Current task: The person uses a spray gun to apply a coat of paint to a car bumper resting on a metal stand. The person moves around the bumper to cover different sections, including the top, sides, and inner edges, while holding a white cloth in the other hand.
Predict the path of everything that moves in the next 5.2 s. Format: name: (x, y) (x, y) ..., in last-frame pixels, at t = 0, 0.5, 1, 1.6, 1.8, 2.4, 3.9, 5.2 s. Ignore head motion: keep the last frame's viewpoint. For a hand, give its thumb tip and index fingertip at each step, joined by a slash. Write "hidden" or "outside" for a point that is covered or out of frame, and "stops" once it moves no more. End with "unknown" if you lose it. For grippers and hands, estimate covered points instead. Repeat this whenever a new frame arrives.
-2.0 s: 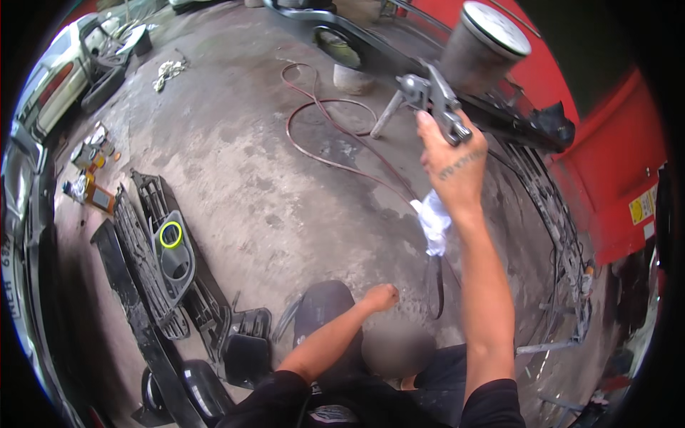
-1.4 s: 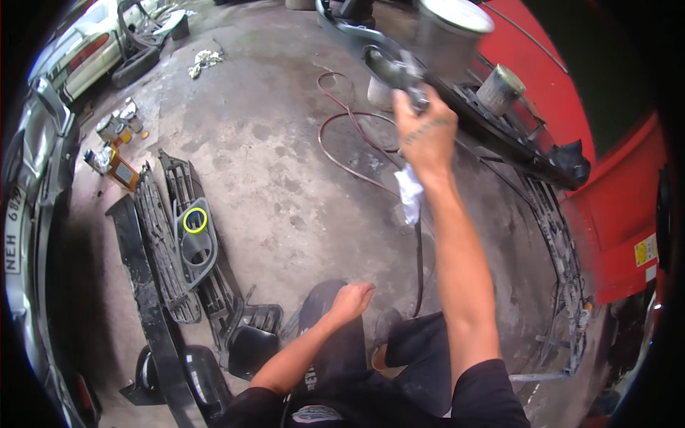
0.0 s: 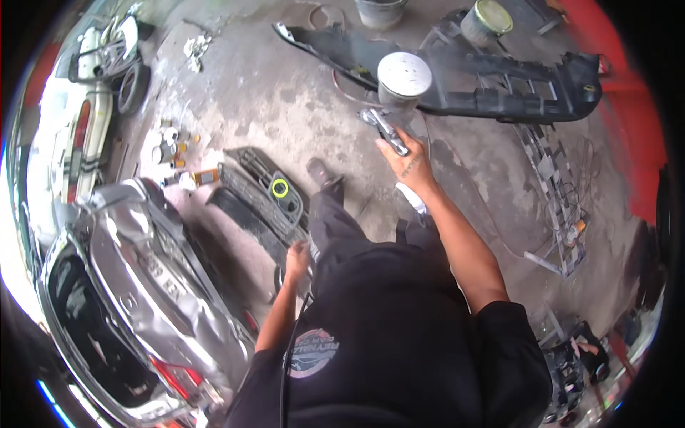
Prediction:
metal spray gun with paint cup and rag-wrapped hose: (383, 122) (423, 128) (283, 86) (283, 89) (273, 87) (269, 90) (267, 85) (260, 98)
left hand: (307, 243)/(309, 242) (230, 145)/(232, 145) (233, 92)/(238, 91) (207, 71)/(223, 70) (208, 70)/(225, 69) (208, 69)/(224, 69) (219, 62)/(227, 61) (218, 67)/(226, 66)
right hand: (384, 140)/(389, 129) (399, 135)/(404, 144) (273, 98)/(289, 98) (267, 89)/(278, 98) (259, 88)/(270, 95) (256, 89)/(267, 95) (257, 86)/(265, 90) (247, 98)/(260, 101)

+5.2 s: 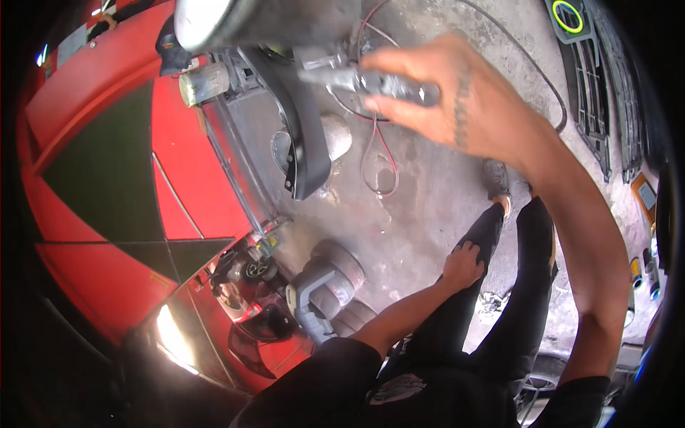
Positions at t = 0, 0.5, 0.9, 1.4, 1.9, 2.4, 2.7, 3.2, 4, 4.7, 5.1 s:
metal spray gun with paint cup and rag-wrapped hose: (345, 73) (335, 59) (374, 166) (338, 80) (360, 207) (345, 274) (340, 180) (350, 263) (335, 262) (318, 311) (291, 311)
left hand: (480, 264)/(476, 250) (479, 263)/(476, 251) (480, 264)/(476, 250) (478, 265)/(475, 251) (477, 262)/(475, 249) (470, 289)/(470, 260) (461, 309)/(457, 274) (474, 309)/(470, 276) (478, 321)/(475, 293) (435, 331)/(438, 316) (375, 319)/(378, 310)
right hand: (386, 109)/(376, 75) (365, 95)/(363, 58) (418, 193)/(410, 154) (368, 120)/(361, 76) (404, 240)/(397, 208) (370, 301)/(369, 267) (372, 224)/(375, 181) (382, 280)/(376, 247) (359, 287)/(366, 243) (326, 330)/(328, 311) (298, 322)/(313, 320)

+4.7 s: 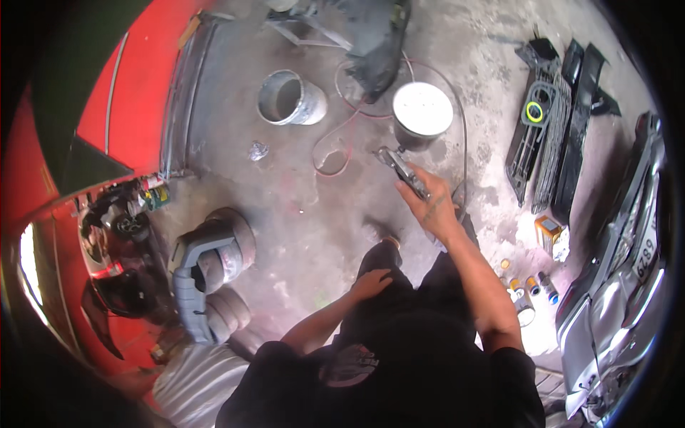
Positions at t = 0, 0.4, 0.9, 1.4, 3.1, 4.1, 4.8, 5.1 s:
metal spray gun with paint cup and rag-wrapped hose: (400, 160) (323, 179) (221, 89) (142, 52) outside outside outside outside
left hand: (389, 280)/(388, 270) (308, 274)/(309, 268) (264, 222)/(267, 216) (215, 199)/(215, 202) outside outside outside outside
right hand: (400, 182)/(406, 165) (317, 198)/(331, 203) (216, 105)/(232, 106) (142, 63)/(146, 55) outside outside outside outside

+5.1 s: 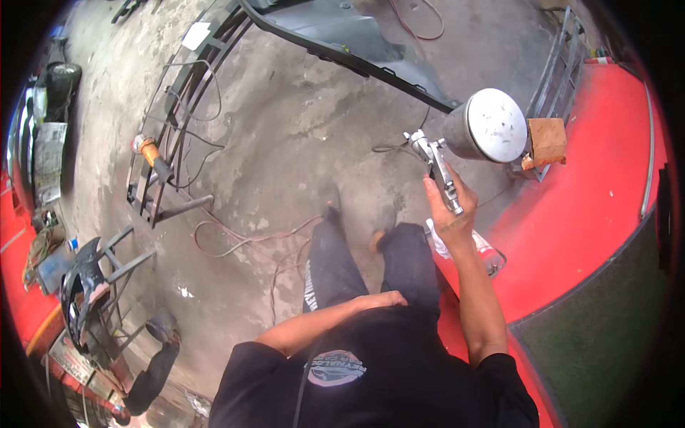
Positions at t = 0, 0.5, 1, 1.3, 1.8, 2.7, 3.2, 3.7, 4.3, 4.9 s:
metal spray gun with paint cup and rag-wrapped hose: (435, 155) (412, 145) (414, 153) (419, 160) (421, 161) (424, 158) (424, 170) (438, 172) (435, 194) (491, 206)
left hand: (403, 316)/(400, 316) (364, 204)/(364, 201) (376, 189)/(374, 186) (371, 190)/(371, 185) (369, 192)/(369, 185) (368, 191)/(368, 185) (367, 189)/(368, 184) (366, 189)/(366, 184) (362, 176)/(363, 172) (373, 208)/(372, 202)
right hand: (428, 182)/(438, 163) (403, 167)/(416, 151) (409, 167)/(417, 159) (414, 173)/(424, 165) (417, 173)/(426, 165) (417, 171)/(425, 161) (416, 180)/(429, 172) (429, 184)/(438, 176) (432, 207)/(444, 200) (471, 207)/(473, 206)

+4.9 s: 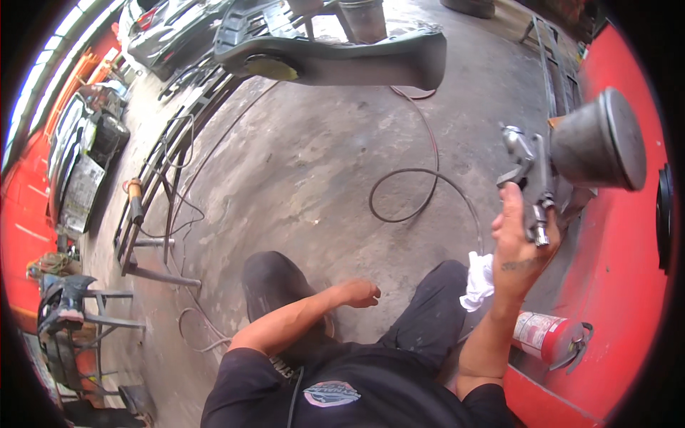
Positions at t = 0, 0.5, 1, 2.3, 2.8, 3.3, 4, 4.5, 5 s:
metal spray gun with paint cup and rag-wrapped hose: (541, 166) (347, 132) (554, 168) (196, 65) (194, 60) (184, 70) (163, 90) (164, 71) (174, 60)
left hand: (374, 302)/(375, 296) (383, 283)/(380, 280) (372, 282)/(374, 273) (184, 348)/(194, 333) (153, 291)/(165, 283) (139, 276)/(151, 266) (134, 276)/(148, 268) stops
right hand: (506, 188)/(511, 190) (349, 170)/(363, 140) (515, 187)/(522, 189) (173, 83)/(196, 79) (171, 82)/(182, 88) (169, 86)/(175, 93) (155, 99)/(162, 104) (155, 83)/(164, 83) (164, 71)/(175, 71)

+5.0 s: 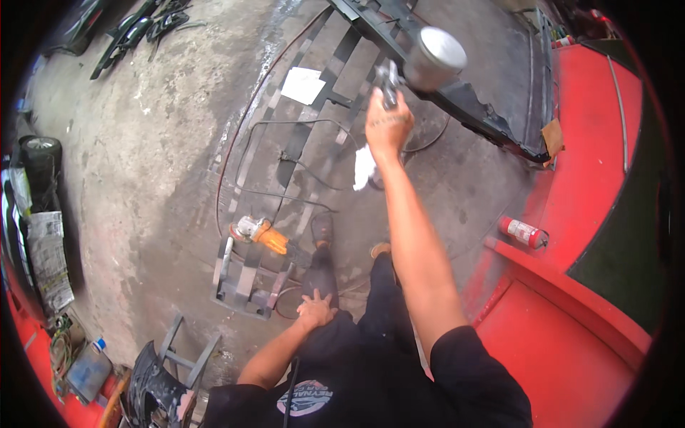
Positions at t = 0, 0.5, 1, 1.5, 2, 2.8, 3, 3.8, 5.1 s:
metal spray gun with paint cup and rag-wrapped hose: (393, 78) (424, 119) (492, 199) (520, 218) (500, 201) (494, 202) (516, 220) (533, 228) (542, 214)
left hand: (337, 311)/(330, 294) (333, 307)/(327, 291) (327, 301)/(323, 286) (322, 297)/(317, 285) (324, 291)/(321, 282) (317, 288)/(315, 279) (319, 291)/(316, 282) (311, 290)/(313, 284) (354, 302)/(350, 289)
right hand: (378, 91)/(386, 92) (412, 128)/(417, 131) (475, 202)/(470, 205) (507, 214)/(497, 218) (493, 214)/(488, 207) (491, 204)/(483, 201) (510, 215)/(503, 214) (530, 224)/(525, 223) (537, 228)/(533, 221)

